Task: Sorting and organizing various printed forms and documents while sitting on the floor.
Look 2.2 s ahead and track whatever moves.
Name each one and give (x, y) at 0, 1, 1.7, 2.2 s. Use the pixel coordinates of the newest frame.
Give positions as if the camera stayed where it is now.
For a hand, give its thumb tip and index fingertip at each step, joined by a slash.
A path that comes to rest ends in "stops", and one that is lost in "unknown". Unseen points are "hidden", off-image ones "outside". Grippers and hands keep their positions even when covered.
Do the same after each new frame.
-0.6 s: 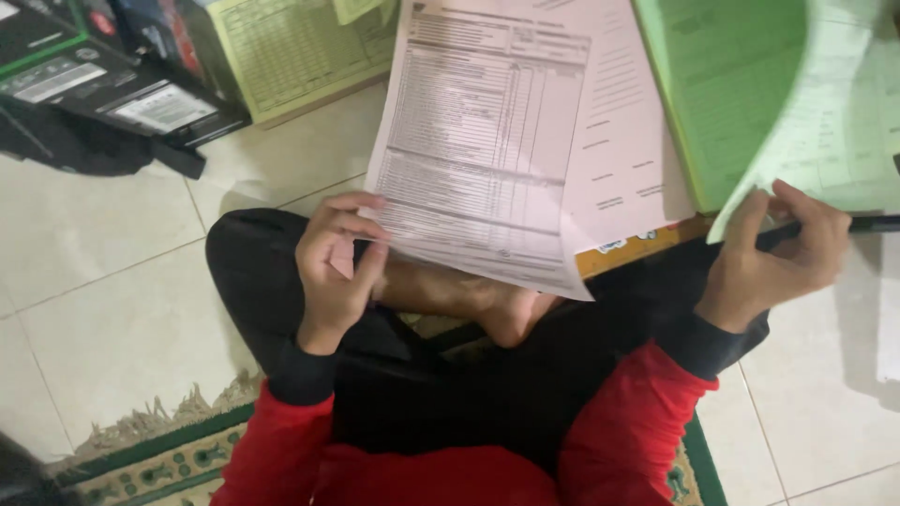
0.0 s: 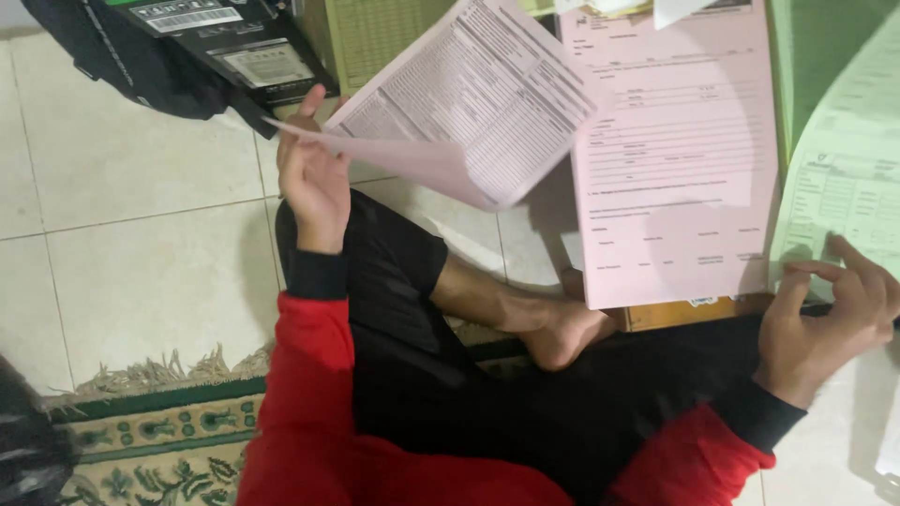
pink printed checklist form: (471, 110) (430, 98) (425, 56) (420, 37)
light green printed form: (848, 162) (760, 176) (756, 166) (765, 165)
left hand: (318, 140)/(320, 112) (345, 108)/(370, 116) (375, 115)/(371, 116) (375, 97)/(397, 111)
right hand: (810, 279)/(799, 269) (725, 223)/(718, 211) stops

